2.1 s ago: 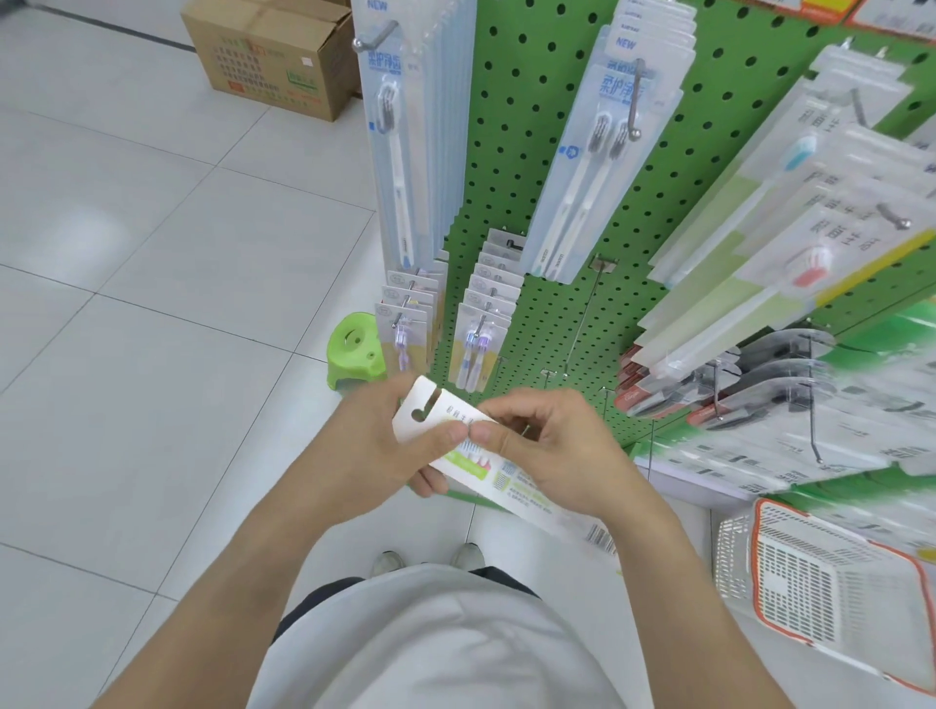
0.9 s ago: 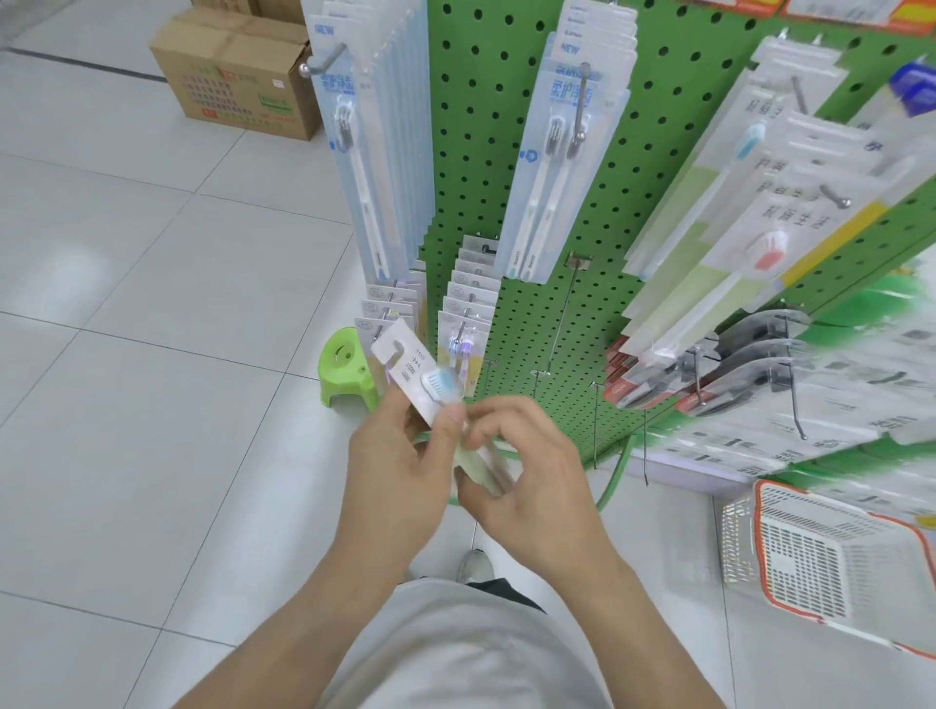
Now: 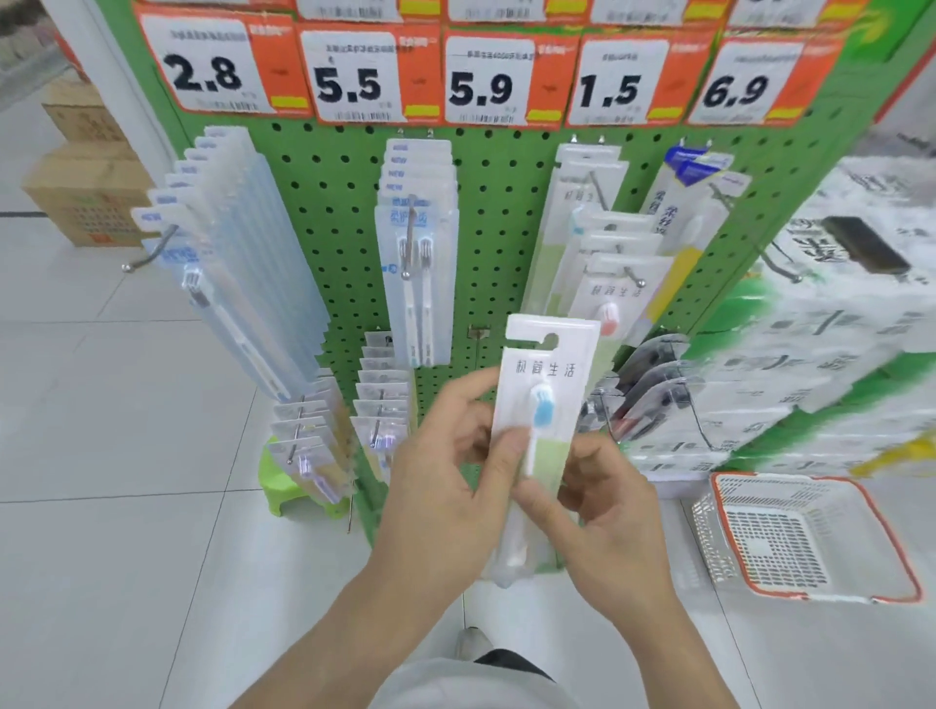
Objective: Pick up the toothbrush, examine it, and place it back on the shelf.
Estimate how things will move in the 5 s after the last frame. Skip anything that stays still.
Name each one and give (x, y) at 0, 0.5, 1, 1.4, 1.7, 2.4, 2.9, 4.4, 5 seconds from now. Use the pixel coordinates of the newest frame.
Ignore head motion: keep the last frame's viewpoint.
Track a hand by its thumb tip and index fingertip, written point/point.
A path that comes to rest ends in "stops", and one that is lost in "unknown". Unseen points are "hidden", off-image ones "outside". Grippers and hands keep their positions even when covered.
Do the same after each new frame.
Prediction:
blue-bristled toothbrush in white and green pack: (531, 456) (600, 411) (588, 386) (588, 362) (605, 364) (595, 360) (590, 342) (582, 339) (582, 339)
blue-bristled toothbrush in white and green pack: (563, 251) (563, 251) (563, 251) (563, 251) (563, 251) (571, 238) (687, 177) (454, 583) (447, 583)
left hand: (520, 431)/(524, 374) (592, 380)/(607, 318) (587, 339)/(585, 339) (584, 320)/(577, 330) (604, 309)/(598, 319) (603, 286)/(600, 300) (596, 268)/(589, 286) (440, 424)/(448, 412) (422, 481)/(438, 469)
right hand: (514, 480)/(535, 465) (641, 403)/(616, 418) (612, 364)/(599, 384) (700, 233)/(691, 219) (641, 153)/(620, 136) (656, 154)/(631, 150) (819, 23)/(782, 0) (467, 430)/(470, 459) (457, 454)/(446, 471)

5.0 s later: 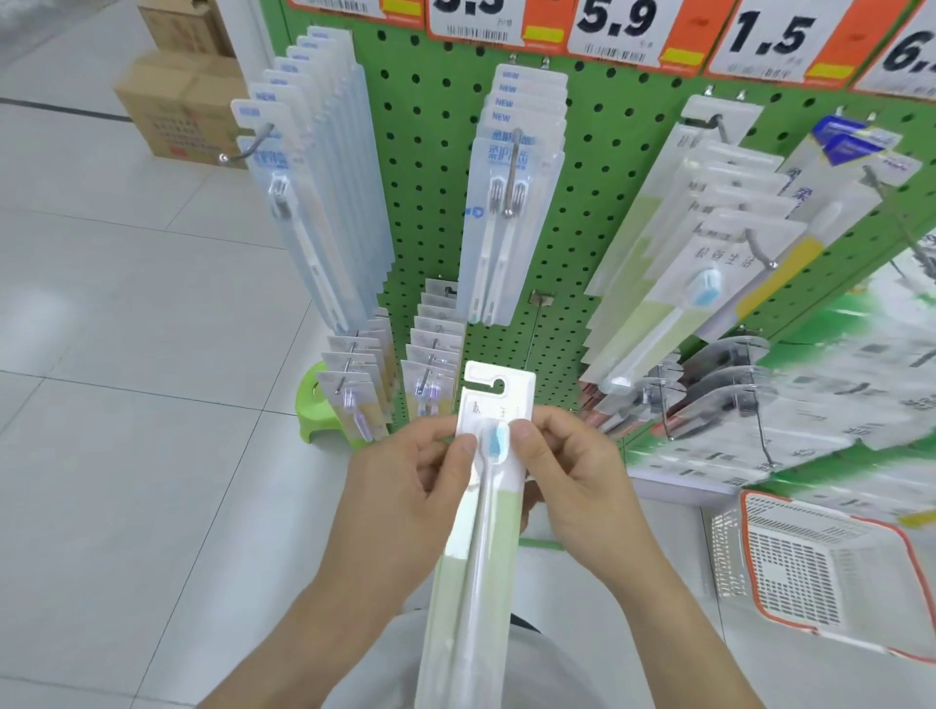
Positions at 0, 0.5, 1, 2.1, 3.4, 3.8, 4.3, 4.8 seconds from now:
blue-bristled toothbrush in white and green pack: (477, 541) (474, 540) (467, 537) (447, 449) (424, 424) (446, 415) (440, 416) (425, 411)
left hand: (474, 437)/(492, 428) (462, 452)/(484, 432) (464, 480)/(478, 446) (430, 507)/(435, 447) (418, 501)/(419, 464) (427, 545)/(437, 464) (472, 569)/(440, 452) (436, 523)/(462, 479)
right hand: (513, 417)/(496, 432) (497, 455)/(479, 423) (482, 475)/(477, 425) (458, 513)/(456, 482) (460, 544)/(441, 454) (465, 544)/(461, 455) (471, 539)/(464, 496) (455, 540)/(459, 511)

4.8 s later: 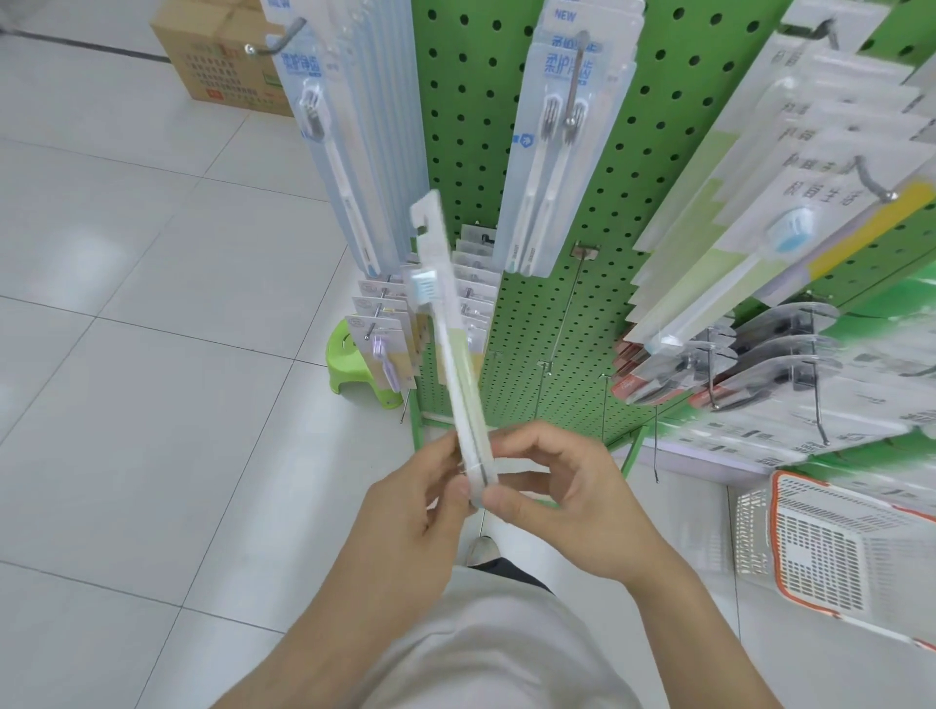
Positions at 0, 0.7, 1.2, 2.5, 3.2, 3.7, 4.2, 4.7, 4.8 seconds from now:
blue-bristled toothbrush in white and green pack: (456, 358) (462, 382) (481, 390) (476, 482) (484, 475) (491, 478) (490, 430) (548, 401) (587, 393)
left hand: (463, 472)/(492, 430) (439, 458)/(475, 441) (468, 486)/(485, 454) (469, 424)/(450, 391) (505, 343)/(481, 384) (499, 430)/(478, 389) (532, 381)/(530, 362) (553, 380)/(557, 361) (582, 368)/(588, 320)
right hand: (482, 490)/(487, 462) (484, 477)/(489, 435) (495, 444)/(505, 455) (478, 433)/(489, 451) (478, 405)/(502, 426) (473, 509)/(485, 427) (479, 440)/(494, 386) (560, 396)/(589, 363) (605, 376)/(613, 364)

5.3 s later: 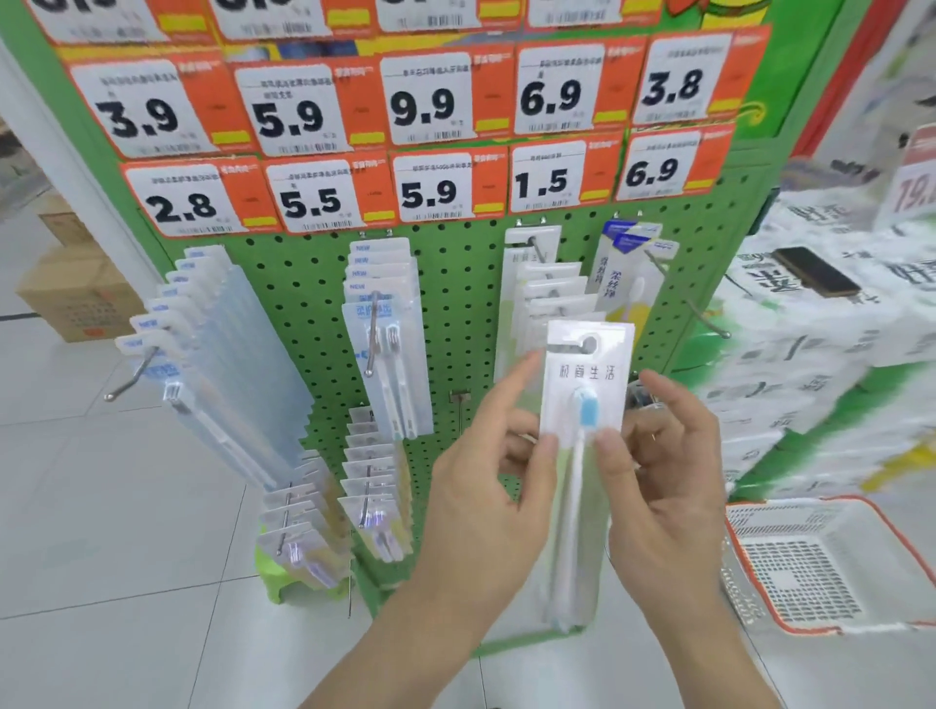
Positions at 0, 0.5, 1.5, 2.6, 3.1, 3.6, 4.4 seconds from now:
blue-bristled toothbrush in white and green pack: (576, 475) (564, 448) (548, 406) (550, 406) (548, 392) (550, 389) (552, 370)
yellow-bristled toothbrush in white and green pack: (509, 304) (509, 304) (496, 297) (522, 295) (610, 277) (645, 251) (537, 575)
left hand: (551, 437)/(547, 348) (558, 409)/(550, 316) (542, 354)/(550, 286) (538, 353)/(545, 284) (530, 336)/(534, 269) (529, 341)/(525, 267) (481, 425)/(503, 410)
right hand: (601, 439)/(641, 385) (582, 418)/(597, 364) (554, 230)/(555, 229) (582, 230)/(569, 224) (638, 137)/(611, 134) (743, 70)/(706, 57) (522, 401)/(498, 389)

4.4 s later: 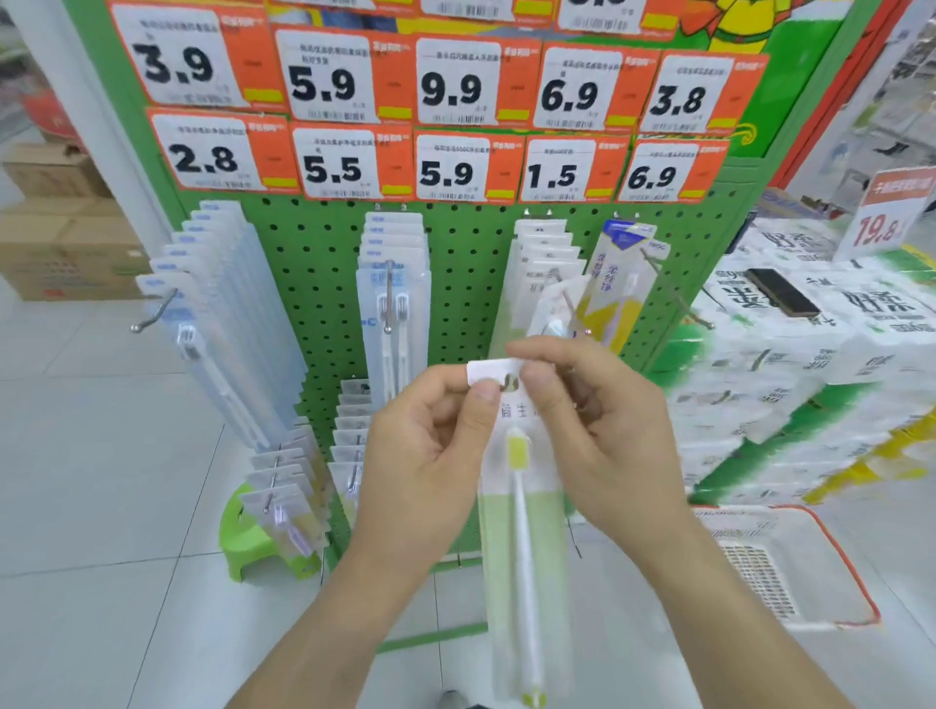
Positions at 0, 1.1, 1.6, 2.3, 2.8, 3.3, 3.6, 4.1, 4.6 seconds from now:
yellow-bristled toothbrush in white and green pack: (524, 534) (409, 649) (408, 630) (411, 631) (410, 601) (404, 580) (405, 574) (412, 557) (418, 540)
left hand: (493, 382)/(512, 372) (374, 532)/(385, 498) (387, 581)/(370, 486) (397, 587)/(404, 565) (395, 607)/(401, 574) (384, 606)/(398, 600) (380, 616)/(399, 634) (397, 624)/(408, 647) (392, 618)/(410, 611)
right hand: (530, 365)/(509, 352) (409, 531)/(407, 467) (402, 578)/(400, 499) (408, 572)/(409, 533) (404, 571)/(409, 514) (407, 553)/(404, 535) (413, 553)/(404, 549) (415, 557)/(410, 571) (424, 586)/(412, 578)

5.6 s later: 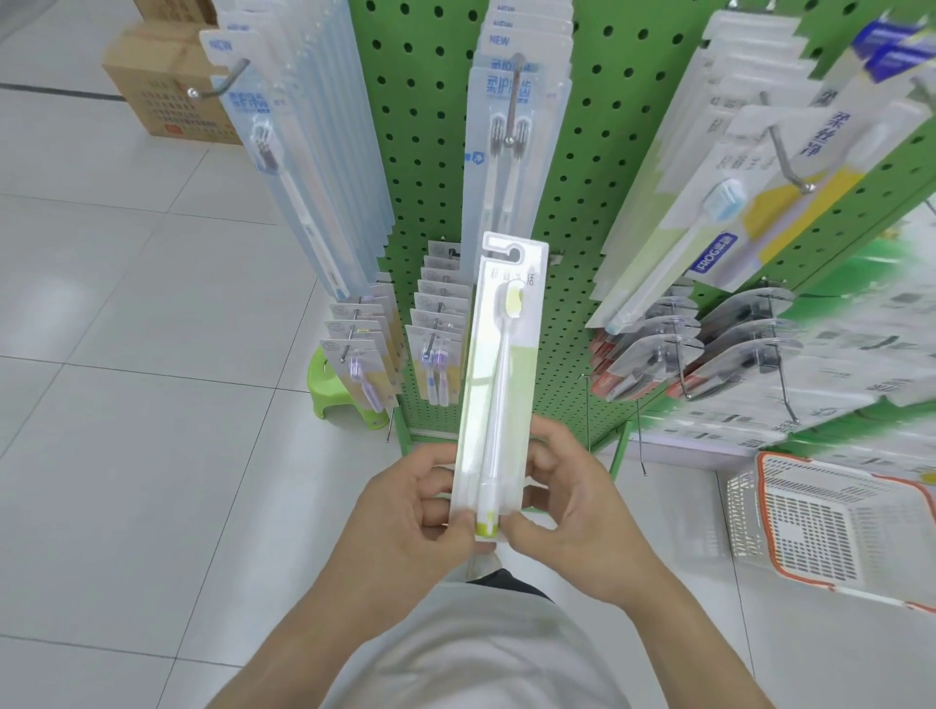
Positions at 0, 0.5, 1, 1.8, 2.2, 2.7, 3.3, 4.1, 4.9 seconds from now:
yellow-bristled toothbrush in white and green pack: (499, 389) (494, 386) (515, 381) (508, 400) (504, 411) (485, 438) (483, 480) (495, 505) (513, 441)
left hand: (465, 514)/(483, 462) (459, 517)/(481, 457) (504, 518)/(489, 447) (466, 485)/(476, 461) (475, 511)/(467, 478) (498, 526)/(467, 465) (487, 466)/(481, 461) (487, 440)/(480, 455) (485, 380)/(457, 379)
right hand: (496, 512)/(497, 421) (500, 509)/(495, 422) (510, 477)/(511, 446) (502, 470)/(513, 418) (478, 480)/(504, 433) (499, 456)/(496, 473) (500, 445)/(482, 454) (470, 522)/(491, 458) (514, 397)/(534, 438)

